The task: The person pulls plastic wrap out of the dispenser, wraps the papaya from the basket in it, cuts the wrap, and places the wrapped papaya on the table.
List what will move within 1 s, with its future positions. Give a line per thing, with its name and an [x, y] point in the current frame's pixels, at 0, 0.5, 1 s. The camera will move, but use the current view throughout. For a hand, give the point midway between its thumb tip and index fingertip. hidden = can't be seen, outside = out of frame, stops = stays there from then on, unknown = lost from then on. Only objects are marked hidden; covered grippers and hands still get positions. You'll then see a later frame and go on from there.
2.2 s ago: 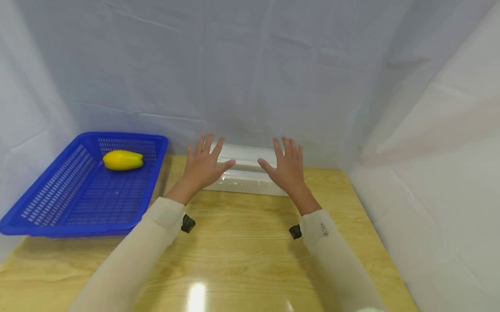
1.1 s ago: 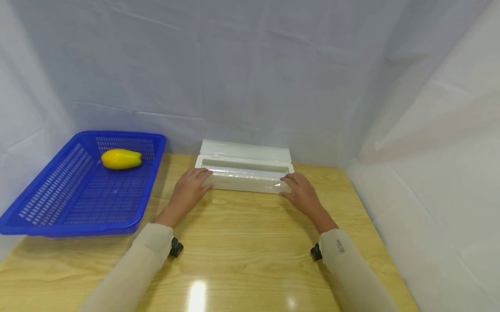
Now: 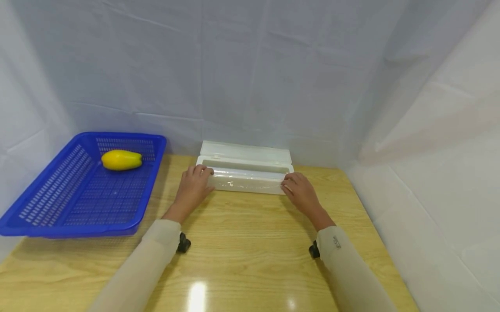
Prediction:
right hand: [274, 185] [278, 176] [279, 169]

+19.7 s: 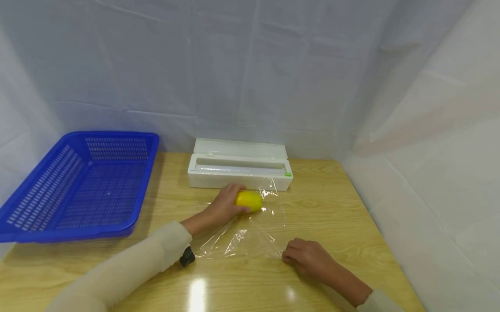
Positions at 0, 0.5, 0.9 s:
left hand: [242, 197] [240, 197] [218, 220]

